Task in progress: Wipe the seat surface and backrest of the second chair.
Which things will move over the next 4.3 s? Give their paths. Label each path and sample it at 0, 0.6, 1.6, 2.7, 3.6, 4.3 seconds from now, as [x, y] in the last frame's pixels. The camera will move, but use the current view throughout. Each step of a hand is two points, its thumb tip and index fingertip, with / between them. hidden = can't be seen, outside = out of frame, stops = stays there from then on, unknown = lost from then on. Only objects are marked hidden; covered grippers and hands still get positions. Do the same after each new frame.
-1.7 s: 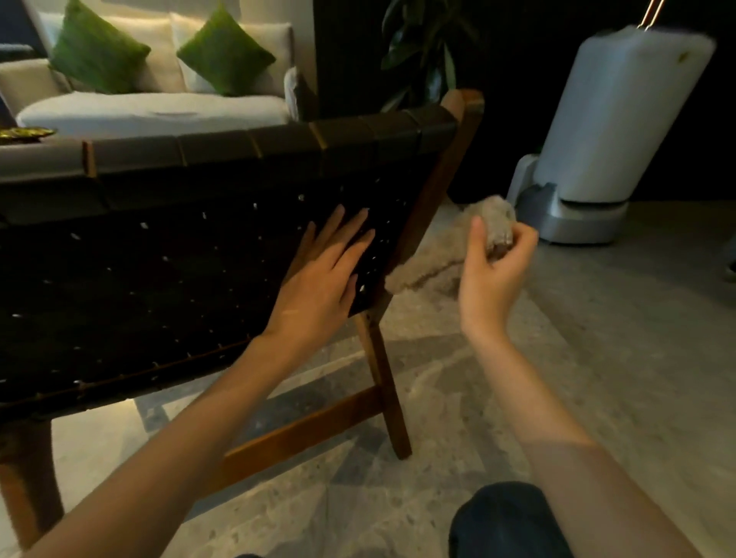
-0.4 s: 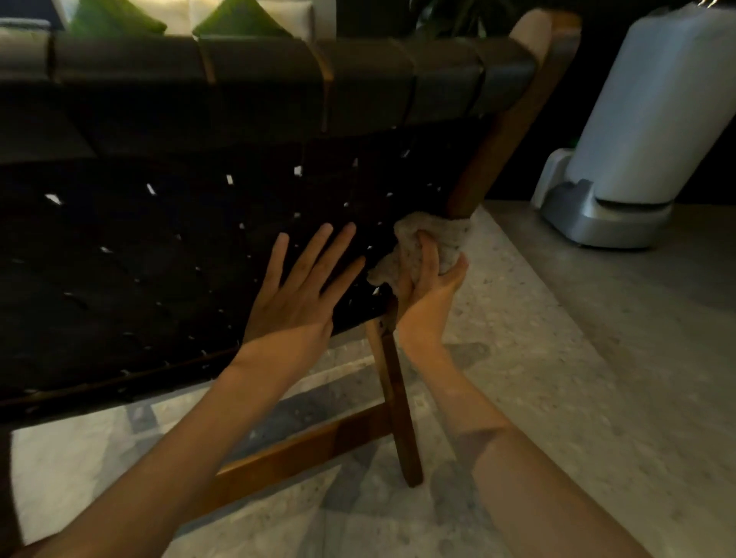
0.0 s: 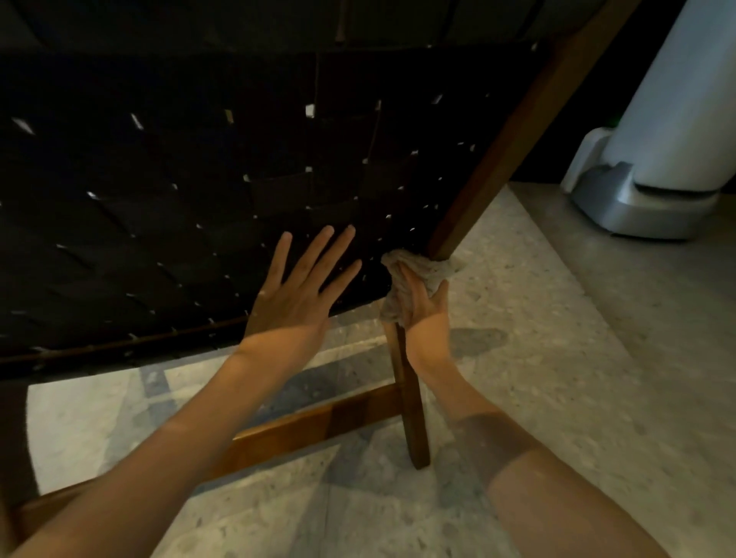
grey fluffy cleaning cloth: [414, 280] [394, 229] [390, 188] [381, 218] [353, 140] [321, 299]
left hand: [312, 306]/[350, 253] [265, 315]/[295, 254] [262, 274]/[290, 201] [268, 282]/[302, 216] [204, 263]/[208, 180] [192, 276]/[204, 203]
right hand: [409, 280]/[413, 261] [363, 265]/[373, 211] [376, 218]/[384, 187] [378, 229]/[365, 218] [335, 154]/[327, 134] [327, 306]/[302, 295]

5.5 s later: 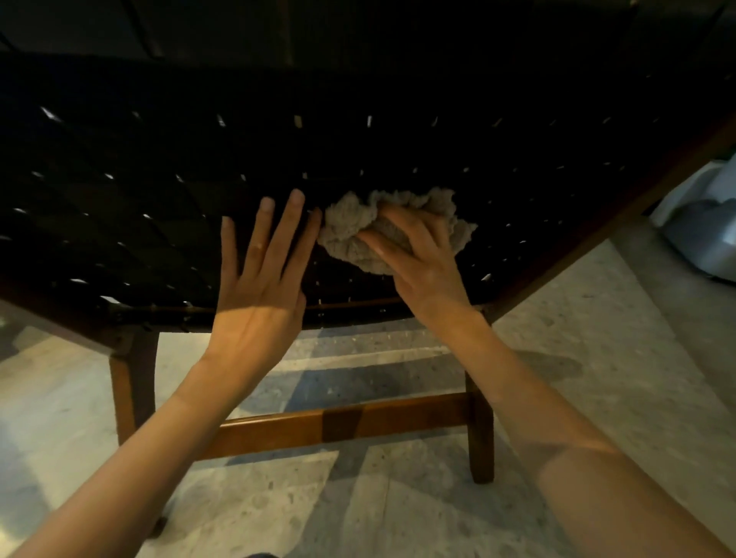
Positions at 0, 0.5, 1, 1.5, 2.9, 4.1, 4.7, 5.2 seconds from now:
grey fluffy cleaning cloth: [393, 229] [376, 298] [313, 138] [331, 297] [268, 284] [142, 194] [207, 312] outside
left hand: [290, 269]/[304, 207] [264, 292]/[278, 224] [205, 264]/[190, 182] [199, 256]/[193, 181] [94, 281]/[15, 180] outside outside outside
right hand: [396, 235]/[368, 217] [382, 306]/[347, 293] [300, 128]/[293, 107] [324, 304]/[300, 294] [263, 285]/[231, 276] [142, 232]/[45, 172] [198, 339]/[158, 301] outside

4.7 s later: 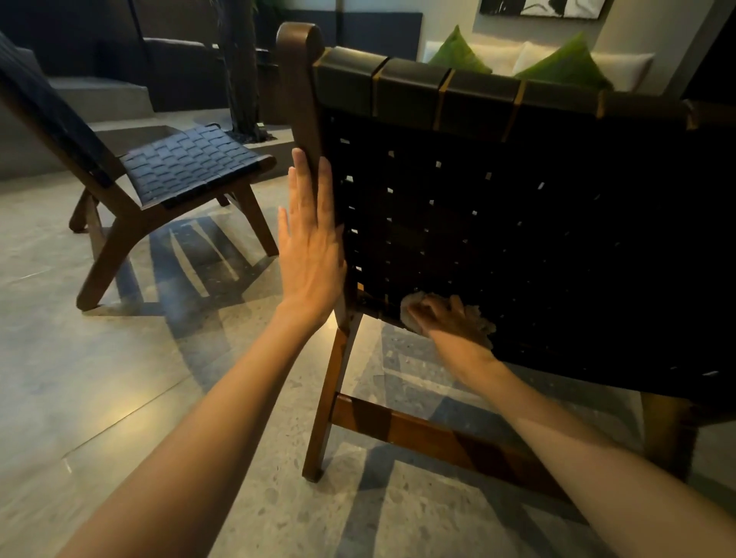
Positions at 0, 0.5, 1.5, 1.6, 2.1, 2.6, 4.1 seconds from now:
grey fluffy cleaning cloth: [444, 318] [423, 169] [382, 290] [382, 257] [334, 167] [354, 278] [626, 384]
left hand: [360, 209]/[314, 156] [343, 221]/[310, 154] [337, 229]/[305, 155] [327, 228]/[297, 154] [295, 238]/[293, 176] [316, 299]/[316, 232] [518, 381]/[556, 344]
right hand: [431, 336]/[411, 298] [423, 169]/[394, 136] [400, 312]/[374, 271] [402, 282]/[389, 240] [344, 203]/[349, 165] [368, 319]/[359, 294] [652, 413]/[652, 407]

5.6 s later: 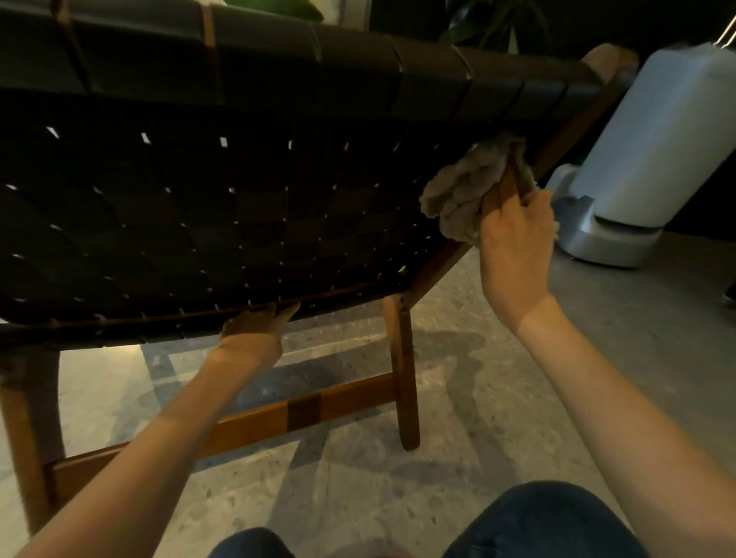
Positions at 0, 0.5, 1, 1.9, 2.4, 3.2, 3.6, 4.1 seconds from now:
grey fluffy cleaning cloth: [477, 190] [396, 280] [336, 335] [32, 444] outside outside outside outside
left hand: [271, 330]/[299, 293] [269, 334]/[294, 294] [278, 336]/[280, 291] [31, 421]/[31, 406] outside outside outside unknown
right hand: [518, 216]/[493, 231] [396, 304]/[400, 276] [375, 355]/[343, 315] [43, 412]/[17, 351] outside outside outside outside

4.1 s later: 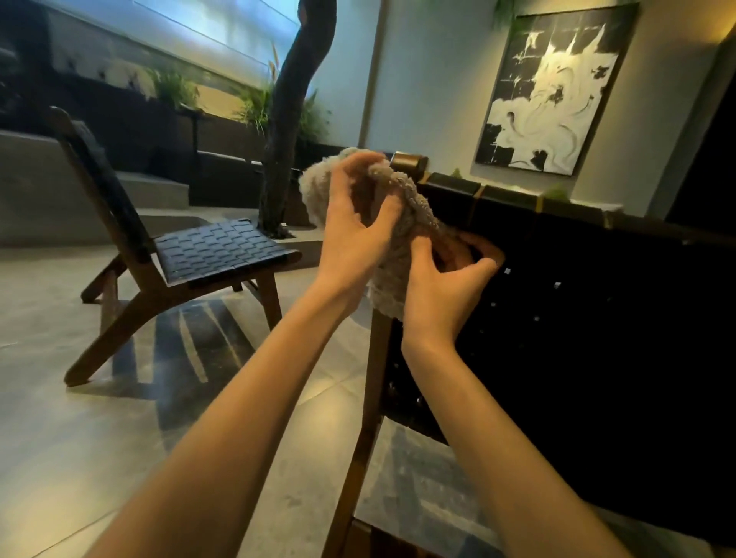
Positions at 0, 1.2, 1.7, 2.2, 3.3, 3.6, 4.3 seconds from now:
grey fluffy cleaning cloth: [385, 230] [372, 433] [368, 449] [357, 476] outside outside outside
left hand: [397, 196]/[381, 160] [364, 422]/[375, 417] [367, 427]/[373, 414] [361, 451]/[370, 452] outside/[344, 526] outside/[378, 521] outside
right hand: [422, 232]/[465, 229] [379, 418]/[379, 404] [369, 433]/[376, 415] [358, 457]/[359, 445] [380, 557]/[380, 521] outside/[425, 542] outside

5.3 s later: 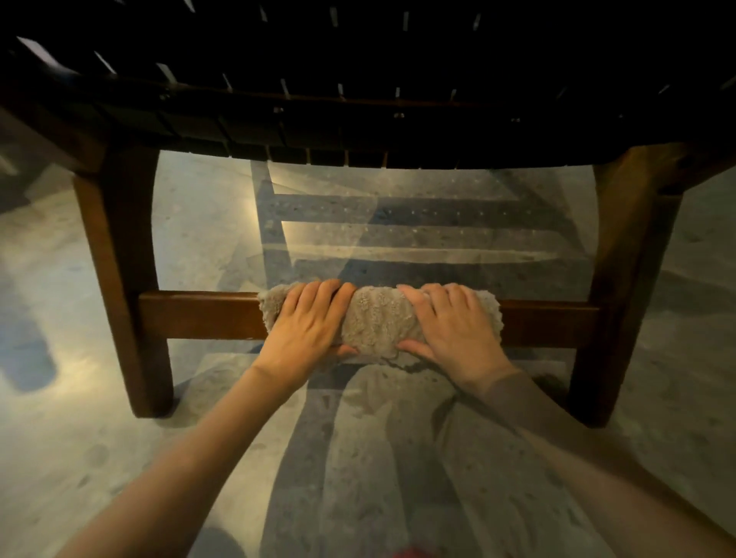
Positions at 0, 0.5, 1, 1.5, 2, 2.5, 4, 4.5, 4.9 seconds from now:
grey fluffy cleaning cloth: [379, 322] [231, 318] [435, 326] [447, 327] [408, 327] [418, 366] [231, 353] [373, 351] [383, 354]
left hand: [355, 353]/[343, 294] [228, 325]/[188, 301] [425, 329]/[406, 293] [432, 322]/[424, 284] [372, 300]/[370, 280] [381, 380]/[376, 360] [171, 320]/[212, 325] [344, 316]/[344, 319] [377, 320]/[344, 318]
right hand: [396, 345]/[410, 284] [238, 329]/[251, 276] [450, 326]/[466, 305] [467, 334]/[472, 290] [445, 292]/[437, 278] [451, 359]/[453, 366] [256, 318]/[252, 316] [410, 313]/[406, 308] [382, 320]/[413, 313]

